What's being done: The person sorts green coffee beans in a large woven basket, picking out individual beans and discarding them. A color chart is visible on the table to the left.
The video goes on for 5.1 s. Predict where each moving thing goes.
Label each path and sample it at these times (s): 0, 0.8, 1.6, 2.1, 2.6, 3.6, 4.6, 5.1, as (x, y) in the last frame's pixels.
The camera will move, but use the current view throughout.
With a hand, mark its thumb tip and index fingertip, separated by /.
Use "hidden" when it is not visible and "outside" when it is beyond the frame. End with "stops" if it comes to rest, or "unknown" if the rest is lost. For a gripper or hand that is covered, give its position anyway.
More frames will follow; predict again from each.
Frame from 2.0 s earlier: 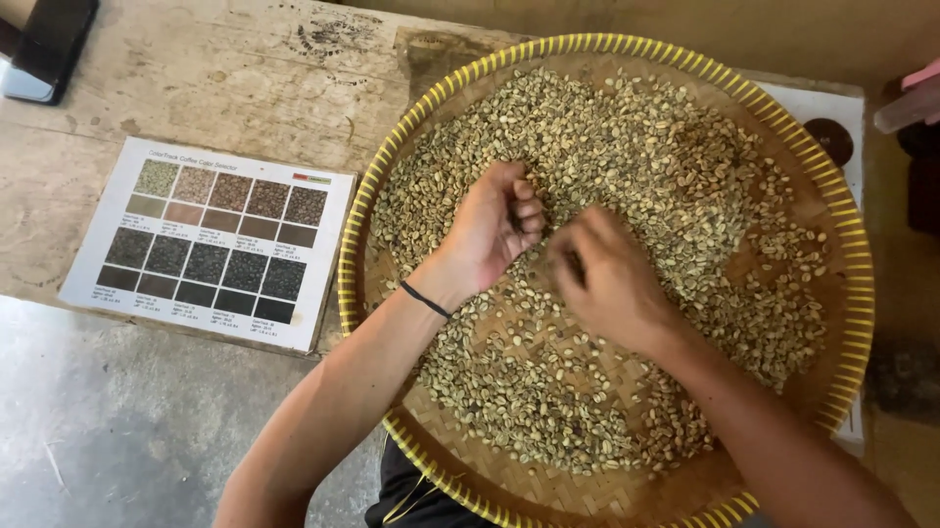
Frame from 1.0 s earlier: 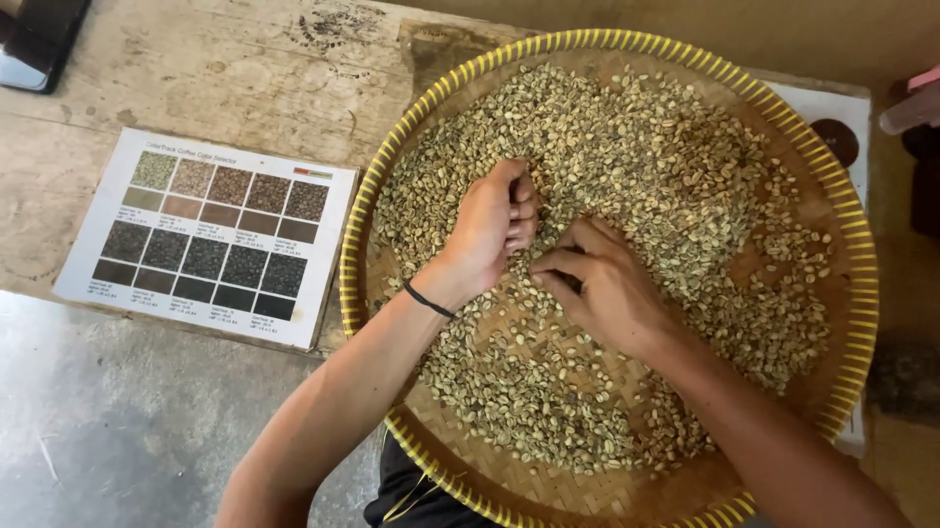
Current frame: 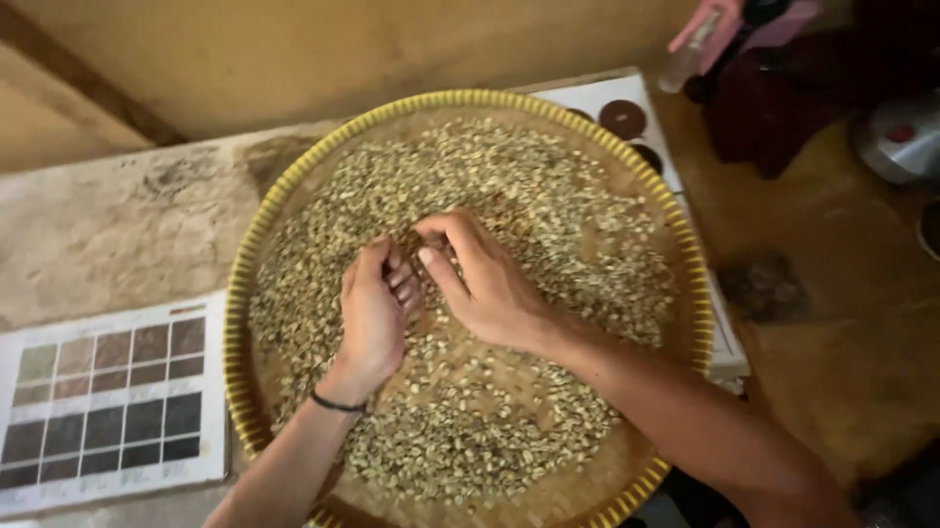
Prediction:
left hand: (385, 239)/(391, 265) (666, 329)/(679, 305) (599, 322)/(646, 299) (494, 307)/(517, 269) (380, 381)/(377, 335) (373, 414)/(340, 353) (420, 375)/(416, 331) (413, 380)/(417, 356)
right hand: (424, 252)/(417, 232) (590, 261)/(563, 284) outside/(916, 249) (895, 244)/(850, 203) (577, 300)/(571, 246) (497, 241)/(495, 190) (505, 319)/(501, 318) (508, 348)/(492, 343)

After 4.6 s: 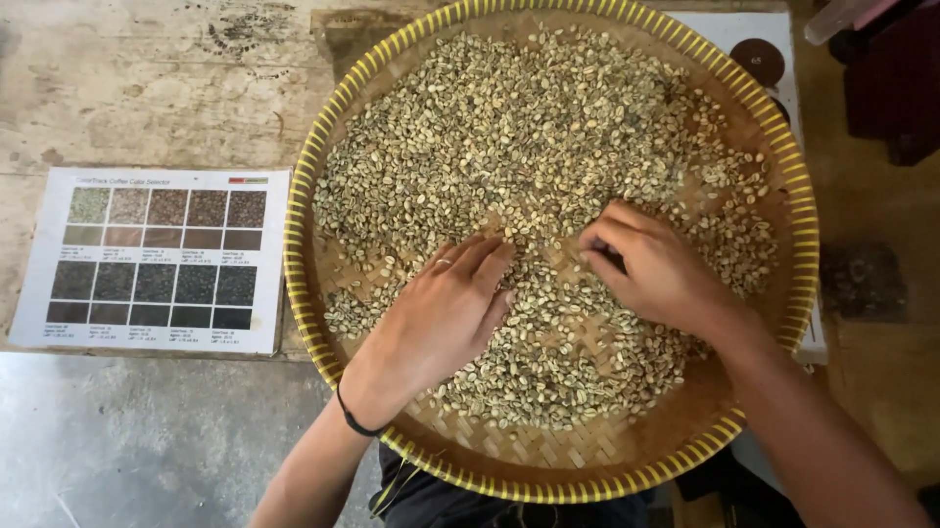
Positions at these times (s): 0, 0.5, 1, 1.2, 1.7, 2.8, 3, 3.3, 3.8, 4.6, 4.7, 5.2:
left hand: (512, 294)/(514, 248) (499, 299)/(505, 275) (481, 291)/(515, 281) (516, 277)/(542, 270) (514, 260)/(538, 261) (524, 252)/(539, 246) (536, 258)/(546, 243) (541, 271)/(552, 246) (527, 193)/(556, 206) (458, 166)/(518, 172) (463, 171)/(504, 166) (485, 205)/(509, 172)
right hand: (593, 260)/(586, 258) (594, 290)/(576, 281) (588, 291)/(575, 286) (589, 281)/(581, 283) (589, 279)/(586, 283) (600, 265)/(592, 266) (588, 273)/(579, 273) (572, 273)/(563, 270) (581, 260)/(562, 252) (558, 214)/(542, 207) (561, 244)/(547, 239) (554, 267)/(541, 264)

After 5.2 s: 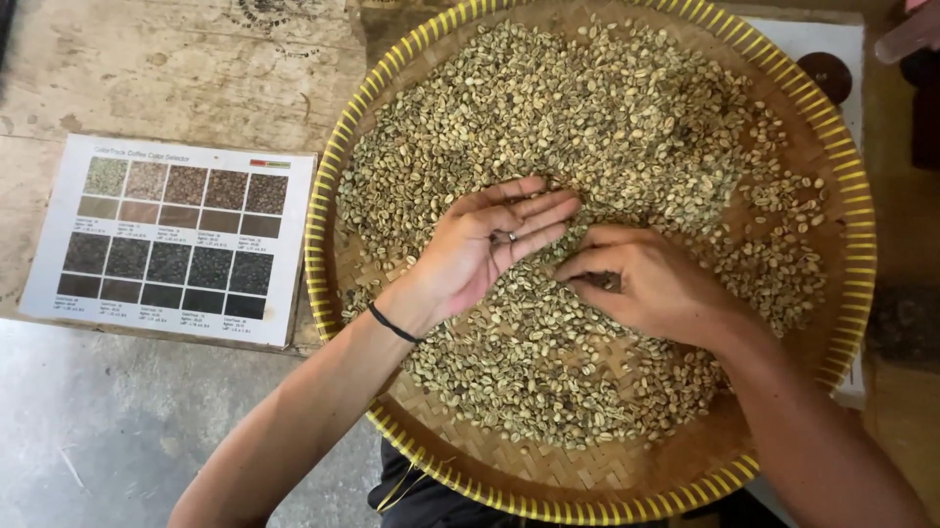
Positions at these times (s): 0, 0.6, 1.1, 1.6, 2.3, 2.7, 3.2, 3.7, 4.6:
small handful of dark defective coffee beans: (501, 236) (497, 235) (498, 237) (496, 238) (480, 238) (483, 236) (485, 233) (507, 256) (451, 220)
left hand: (518, 218)/(545, 183) (520, 225)/(554, 180) (519, 218)/(558, 179) (488, 171)/(554, 178) (484, 174)/(507, 201) (462, 162)/(461, 206) (466, 160)/(546, 177) (496, 183)/(570, 214) (431, 158)/(466, 173)
right hand: (583, 288)/(568, 282) (574, 295)/(562, 283) (551, 300)/(543, 289) (566, 275)/(557, 271) (567, 253)/(558, 256) (529, 297)/(527, 294) (558, 267)/(556, 255) (556, 251)/(556, 243) (530, 259)/(519, 251)

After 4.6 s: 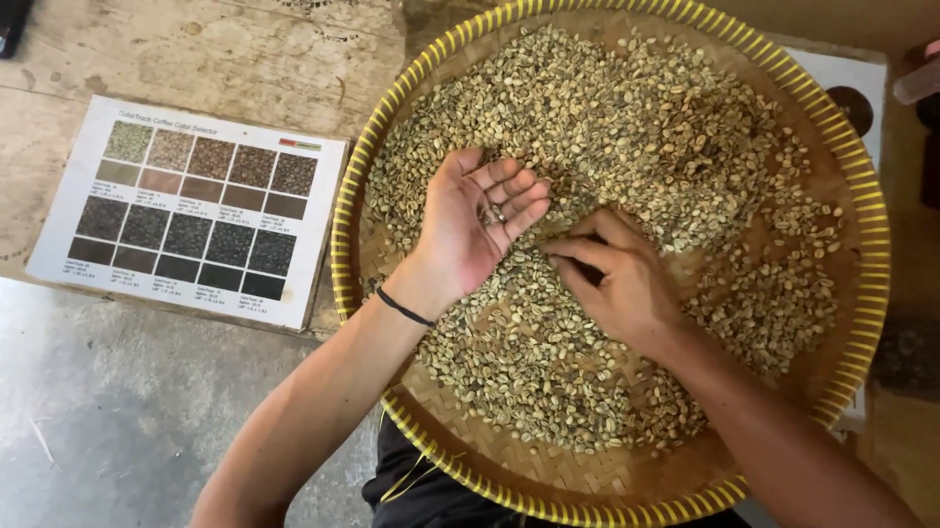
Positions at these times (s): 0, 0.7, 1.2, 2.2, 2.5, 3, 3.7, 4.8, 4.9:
small handful of dark defective coffee beans: (486, 214) (522, 233) hidden hidden (511, 219) (495, 216) (523, 228) (493, 220) (505, 217)
left hand: (472, 151)/(507, 168) (512, 185)/(546, 200) (486, 152)/(474, 193) (498, 160)/(512, 185) (508, 158)/(548, 177) (486, 155)/(531, 176) (510, 171)/(559, 189) (489, 159)/(499, 188) (491, 158)/(518, 180)
right hand: (557, 259)/(548, 251) (603, 221)/(587, 195) (548, 257)/(543, 249) (556, 267)/(559, 263) (578, 230)/(570, 227) (550, 254)/(542, 241) (578, 222)/(569, 203) (550, 257)/(551, 255) (556, 243)/(555, 244)

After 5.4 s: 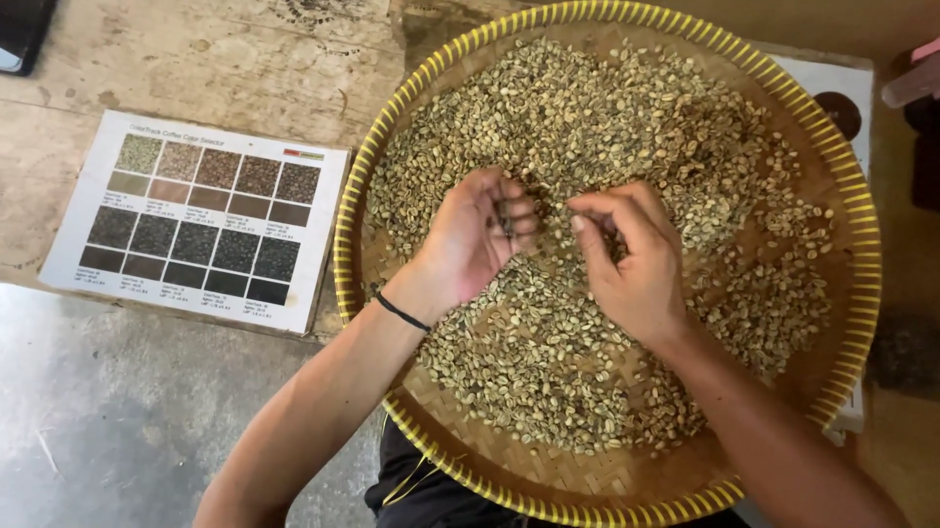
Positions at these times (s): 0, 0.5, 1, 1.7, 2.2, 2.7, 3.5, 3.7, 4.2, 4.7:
left hand: (492, 172)/(522, 191) (466, 158)/(460, 194) (480, 162)/(472, 197) (495, 169)/(519, 191) (497, 175)/(529, 192) (487, 167)/(522, 185) (494, 171)/(528, 192) stops
right hand: (580, 215)/(572, 205) (542, 255)/(544, 251) (544, 260)/(549, 258) (568, 241)/(565, 244) (577, 227)/(567, 225) (553, 262)/(550, 258) (557, 269)/(557, 265) (556, 273)/(560, 268) (560, 278)/(558, 275) (564, 276)/(557, 268)

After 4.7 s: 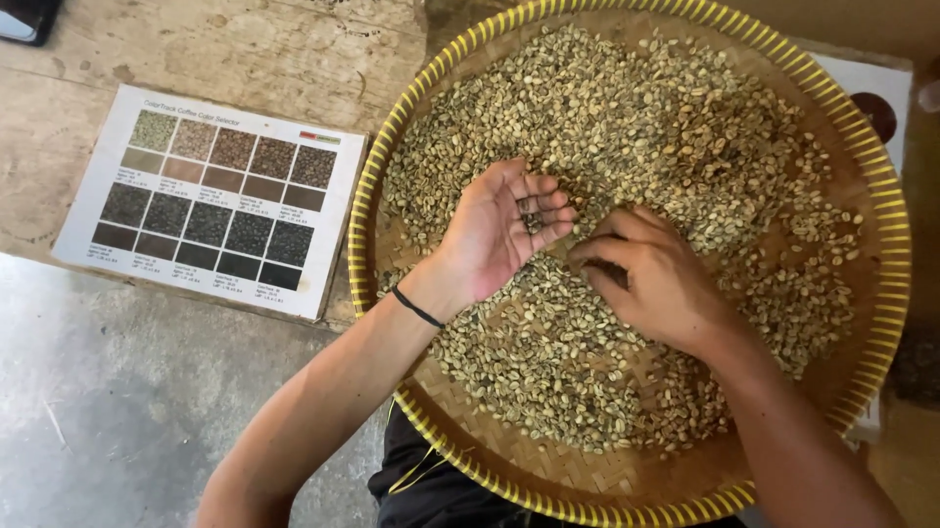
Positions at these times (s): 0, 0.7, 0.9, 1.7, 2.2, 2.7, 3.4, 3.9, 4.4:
small handful of dark defective coffee beans: (532, 221) (535, 224) (533, 223) (534, 223) (532, 223) (556, 248) hidden hidden hidden
left hand: (517, 163)/(552, 186) (523, 164)/(556, 190) (521, 166)/(555, 189) (521, 165)/(555, 188) (524, 166)/(564, 185) (562, 185)/(603, 220) (720, 209)/(711, 282) outside outside
right hand: (584, 274)/(577, 265) (572, 286)/(574, 280) (567, 283)/(569, 278) (559, 286)/(562, 280) (588, 266)/(589, 262) (606, 227)/(601, 225) (715, 224)/(700, 242) (884, 285)/(844, 238) outside

